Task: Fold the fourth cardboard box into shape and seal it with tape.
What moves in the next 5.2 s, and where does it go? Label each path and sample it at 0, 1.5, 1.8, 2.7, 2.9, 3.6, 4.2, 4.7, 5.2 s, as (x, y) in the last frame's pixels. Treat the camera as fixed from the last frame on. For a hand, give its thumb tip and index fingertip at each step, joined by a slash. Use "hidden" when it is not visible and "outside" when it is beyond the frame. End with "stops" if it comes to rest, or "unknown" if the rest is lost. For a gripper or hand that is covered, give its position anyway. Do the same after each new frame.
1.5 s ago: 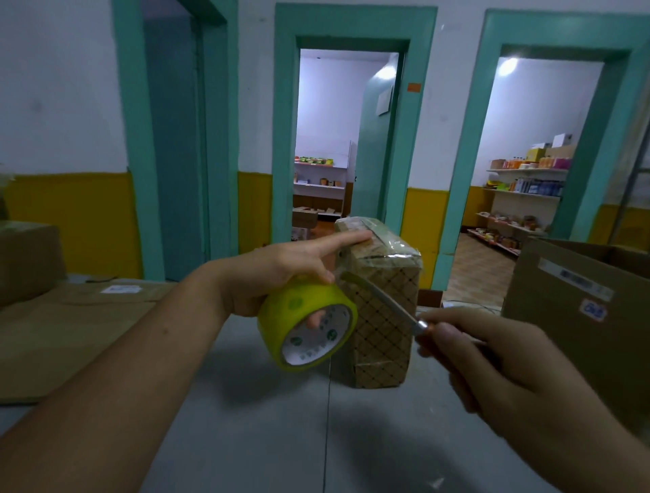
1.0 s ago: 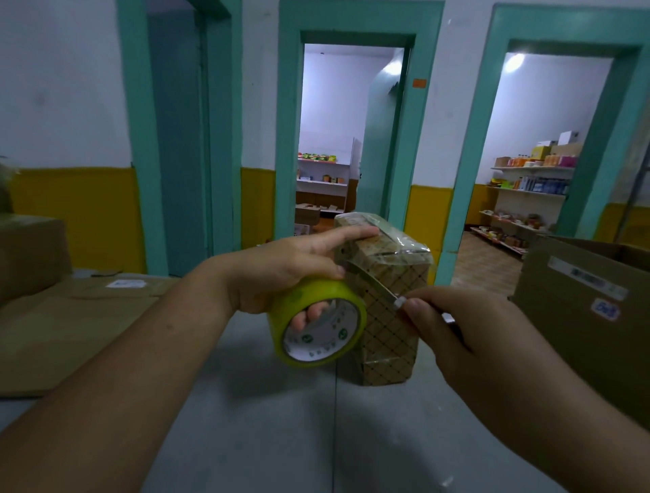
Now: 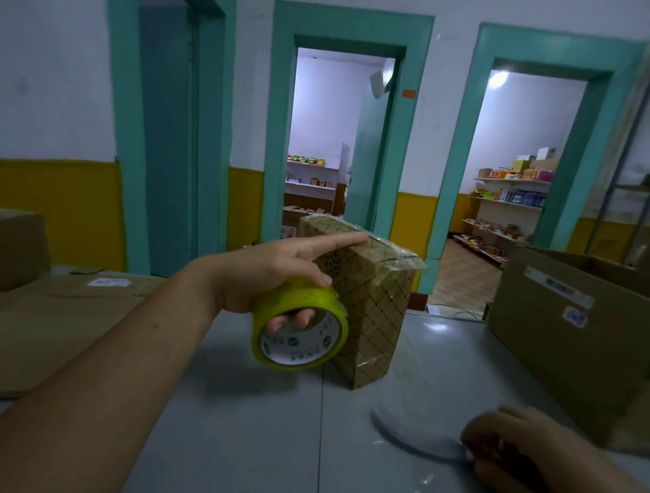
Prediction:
diamond-patterned cardboard box: (366, 300) (390, 316) (393, 310) (386, 306) (395, 311) (387, 310) (385, 308) (397, 261) (414, 268)
yellow tape roll: (300, 325) (219, 338) stops
left hand: (328, 280)/(367, 235) (395, 248)/(391, 243) (382, 250)/(389, 236) (355, 256)/(341, 266) (365, 259)/(347, 268) (342, 264)/(348, 248) (350, 261)/(350, 249) (369, 258)/(375, 238) (371, 253)/(371, 243)
right hand: (465, 471)/(457, 451) (415, 248)/(398, 246) (408, 261)/(400, 251) (408, 274)/(403, 285) (418, 274)/(413, 292) (419, 294)/(409, 257) (401, 284)/(402, 262) (406, 262)/(412, 230) (435, 248)/(406, 253)

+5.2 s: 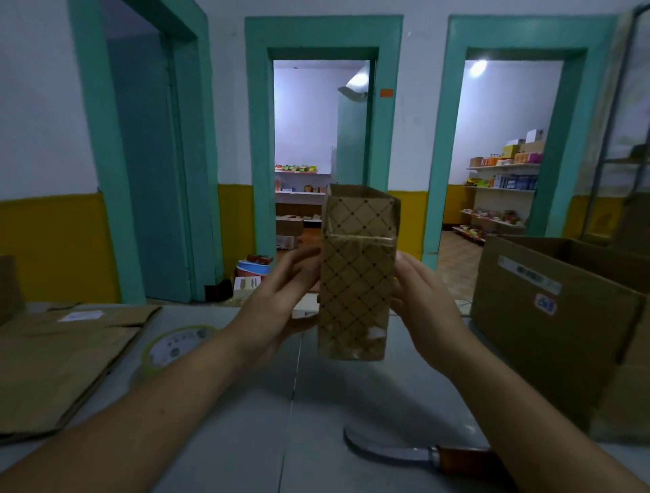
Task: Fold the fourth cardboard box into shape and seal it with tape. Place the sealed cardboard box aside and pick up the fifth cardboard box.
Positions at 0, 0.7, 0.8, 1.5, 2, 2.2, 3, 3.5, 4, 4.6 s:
diamond-patterned cardboard box: (357, 274) (491, 328) (518, 332) (541, 331) (510, 314) stops
plain cardboard box with white shipping label: (59, 361) (59, 361) (59, 361) (59, 361) (59, 361) (59, 361) outside (62, 233) (235, 193) (327, 238)
left hand: (323, 261)/(328, 250) (474, 344)/(459, 287) (495, 347)/(471, 278) (535, 362)/(504, 312) (193, 319)/(180, 282) outside outside outside (154, 222)/(156, 252) (315, 295)/(292, 258)
right hand: (387, 249)/(364, 257) (534, 287)/(515, 279) (560, 294)/(545, 247) (544, 304)/(560, 236) (241, 305)/(272, 255) (31, 371)/(89, 303) (11, 331)/(22, 330) (122, 255)/(119, 271) (321, 225)/(303, 245) (401, 269)/(393, 243)

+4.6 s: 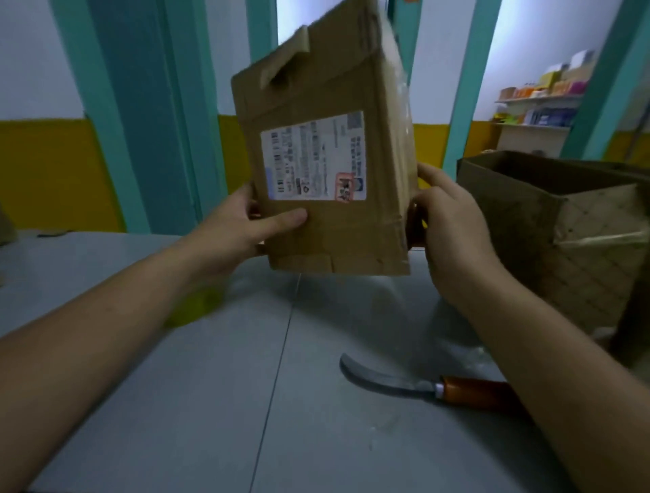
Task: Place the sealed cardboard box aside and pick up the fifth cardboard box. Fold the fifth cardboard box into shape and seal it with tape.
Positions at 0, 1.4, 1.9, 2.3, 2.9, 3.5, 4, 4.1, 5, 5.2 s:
plain cardboard box with white shipping label: (330, 152) (342, 208) (362, 221) (365, 213) (360, 231) (356, 237) (353, 227) (352, 200) (331, 212) (329, 216)
left hand: (314, 214)/(289, 177) (291, 258)/(297, 185) (288, 192)/(258, 122) (298, 208)/(266, 116) (274, 153)/(302, 152) (274, 150)/(282, 141) (306, 223)/(290, 149) (304, 224)/(286, 150) (294, 192)/(288, 133) (309, 203)/(290, 134)
right hand: (417, 188)/(409, 157) (368, 215)/(398, 178) (413, 172)/(423, 150) (416, 188)/(456, 135) (450, 157)/(424, 164) (448, 150)/(409, 148) (420, 176)/(422, 150) (404, 191)/(419, 156) (339, 273)/(350, 192) (343, 244)/(346, 194)

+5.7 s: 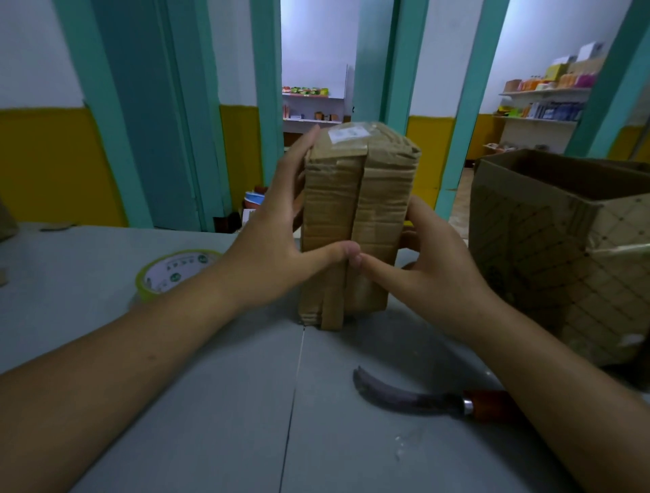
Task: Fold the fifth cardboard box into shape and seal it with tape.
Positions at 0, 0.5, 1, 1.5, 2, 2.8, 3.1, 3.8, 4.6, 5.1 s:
yellow tape roll: (181, 282) (181, 282) (181, 282) (181, 282) (208, 310) (258, 347) (256, 360) (271, 362) (243, 371) (234, 380)
plain cardboard box with white shipping label: (355, 222) (349, 229) (356, 239) (357, 233) stops
left hand: (354, 245)/(316, 137) (349, 242)/(318, 139) (357, 244)/(303, 122) (244, 244)/(223, 229) (219, 365)/(209, 346) (249, 435)/(244, 387) unknown
right hand: (354, 256)/(369, 197) (357, 273)/(372, 195) (368, 254)/(407, 155) (351, 255)/(369, 218) (271, 335)/(280, 240) (248, 455)/(257, 241) (252, 462)/(239, 270) (295, 288)/(283, 290) (320, 277)/(308, 287) (317, 274)/(302, 284)

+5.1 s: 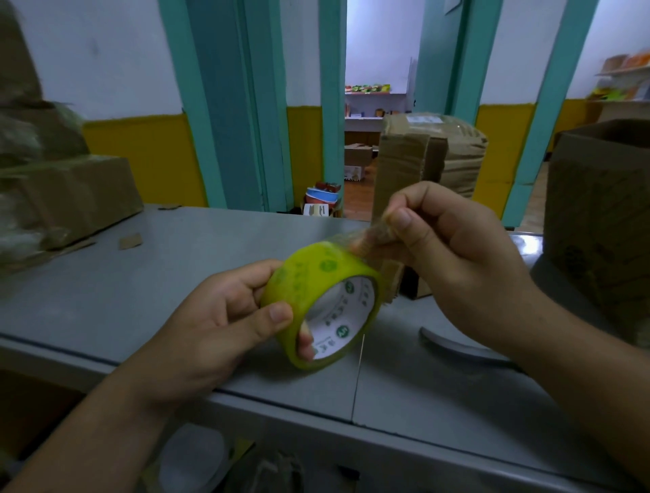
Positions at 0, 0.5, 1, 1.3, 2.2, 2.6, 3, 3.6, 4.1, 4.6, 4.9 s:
yellow tape roll: (323, 304) (321, 308) (293, 277) (290, 275) (331, 309) (400, 326) (417, 315) (429, 310) (423, 305) (415, 285) (412, 279)
plain cardboard box with white shipping label: (427, 185) (427, 185) (427, 185) (427, 185) (427, 185) (427, 185) (427, 185) (427, 185) (437, 200) (418, 194) (415, 192)
left hand: (295, 300)/(321, 280) (292, 272)/(301, 289) (311, 244)/(304, 271) (310, 247)/(287, 283) (360, 290)/(344, 318) (431, 249)/(427, 304) (448, 252)/(450, 281) (362, 228)/(358, 283) (478, 194)/(461, 119) (437, 173)/(413, 122) (433, 180)/(406, 120)
right hand: (394, 221)/(380, 230) (400, 214)/(383, 222) (434, 185)/(410, 195) (432, 174)/(420, 197) (457, 156)/(468, 149) (475, 56)/(487, 52) (446, 77)/(450, 78) (456, 45)/(463, 43) (446, 52)/(450, 47) (440, 80)/(442, 69) (432, 59)/(438, 53)

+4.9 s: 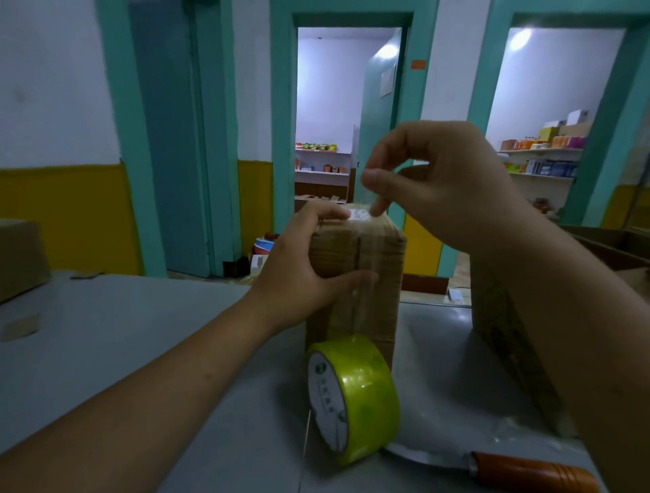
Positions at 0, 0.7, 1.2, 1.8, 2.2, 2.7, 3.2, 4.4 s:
yellow tape roll: (352, 399) (352, 392) (350, 387) (349, 382) (330, 350) (318, 389) (370, 360) (376, 318)
plain cardboard box with white shipping label: (355, 287) (356, 288) (358, 285) (358, 285) (284, 304) (281, 325) (287, 329) (289, 323)
left hand: (372, 275)/(345, 216) (373, 277)/(334, 205) (371, 286)/(359, 223) (404, 231)/(417, 201) (245, 264)/(249, 259) (315, 311)/(332, 284) (305, 312)/(315, 295) (349, 336)/(329, 287)
right hand: (365, 177)/(370, 172) (348, 197)/(353, 197) (349, 210)/(365, 175) (329, 403)/(342, 409) (293, 392)/(319, 382) (274, 438)/(308, 423) (334, 396)/(359, 379) (343, 342)/(380, 328)

